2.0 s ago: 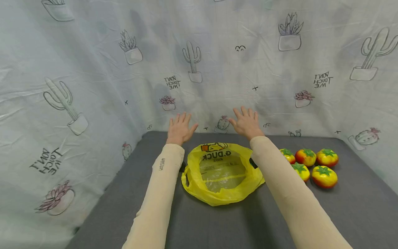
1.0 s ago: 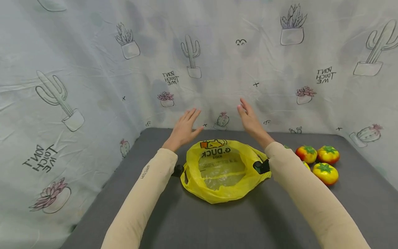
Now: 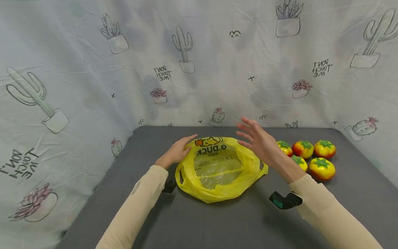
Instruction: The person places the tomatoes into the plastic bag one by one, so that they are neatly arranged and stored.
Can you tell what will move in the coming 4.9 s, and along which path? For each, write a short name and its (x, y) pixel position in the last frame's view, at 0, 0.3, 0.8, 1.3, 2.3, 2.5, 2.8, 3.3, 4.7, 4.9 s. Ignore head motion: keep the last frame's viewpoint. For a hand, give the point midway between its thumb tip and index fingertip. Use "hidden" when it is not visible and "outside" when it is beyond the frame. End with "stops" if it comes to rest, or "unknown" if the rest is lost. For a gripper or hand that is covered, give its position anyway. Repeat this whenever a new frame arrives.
right hand: (246, 120) (259, 127) (279, 141) (296, 149) (331, 161) (341, 163) (351, 164) (343, 161) (328, 162) (331, 159)

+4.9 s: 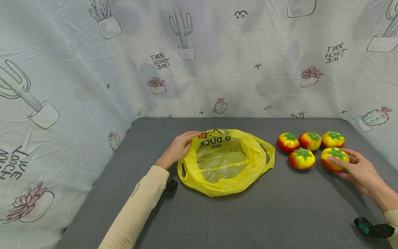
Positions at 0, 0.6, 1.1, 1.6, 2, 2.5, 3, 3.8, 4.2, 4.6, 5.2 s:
red and yellow tomato: (335, 160) (339, 152) (321, 148) (299, 146) (279, 144) (253, 148) (229, 147) (212, 150) (209, 150) stops
right hand: (340, 153) (345, 145) (323, 141) (301, 139) (280, 139) (253, 142) (227, 142) (208, 145) (206, 146) (205, 146) (214, 143)

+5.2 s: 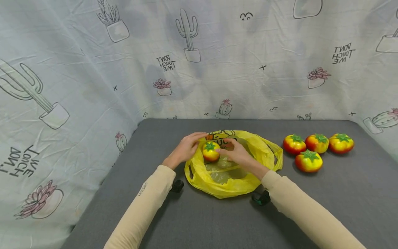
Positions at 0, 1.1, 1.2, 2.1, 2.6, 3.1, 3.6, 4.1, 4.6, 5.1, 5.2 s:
red and yellow tomato: (308, 161) (308, 161) (308, 161) (308, 161) (308, 161) (308, 161) (309, 161) (310, 161) (313, 161) (309, 155) (308, 153)
right hand: (219, 144) (262, 140) (265, 141) (311, 142) (330, 149) (321, 155) (312, 157) (314, 158) (318, 157) (314, 150) (313, 148)

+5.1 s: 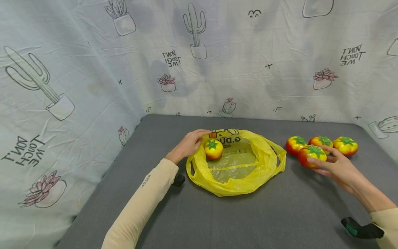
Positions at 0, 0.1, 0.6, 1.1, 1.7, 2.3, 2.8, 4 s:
red and yellow tomato: (312, 156) (311, 154) (296, 150) (277, 148) (257, 150) (240, 157) (230, 164) (218, 170)
right hand: (317, 152) (316, 150) (300, 146) (279, 145) (258, 147) (240, 154) (228, 162) (216, 167)

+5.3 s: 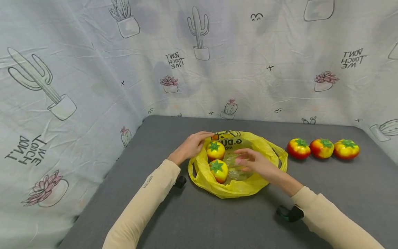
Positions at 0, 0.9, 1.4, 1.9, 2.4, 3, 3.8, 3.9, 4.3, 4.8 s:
red and yellow tomato: (346, 149) (346, 149) (346, 149) (346, 149) (346, 149) (346, 149) (346, 149) (350, 148) (352, 149) (355, 144)
right hand: (235, 158) (302, 136) (330, 138) unknown

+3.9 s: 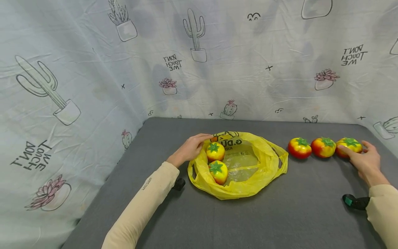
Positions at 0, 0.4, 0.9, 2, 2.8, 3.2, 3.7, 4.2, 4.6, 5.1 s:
red and yellow tomato: (349, 148) (351, 149) (354, 143) (316, 139) (293, 141) (282, 142) (271, 142) (261, 145) (253, 148) (245, 151)
right hand: (359, 146) (361, 147) (362, 140) (321, 137) (297, 138) (286, 138) (275, 138) (265, 140) (256, 143) (245, 147)

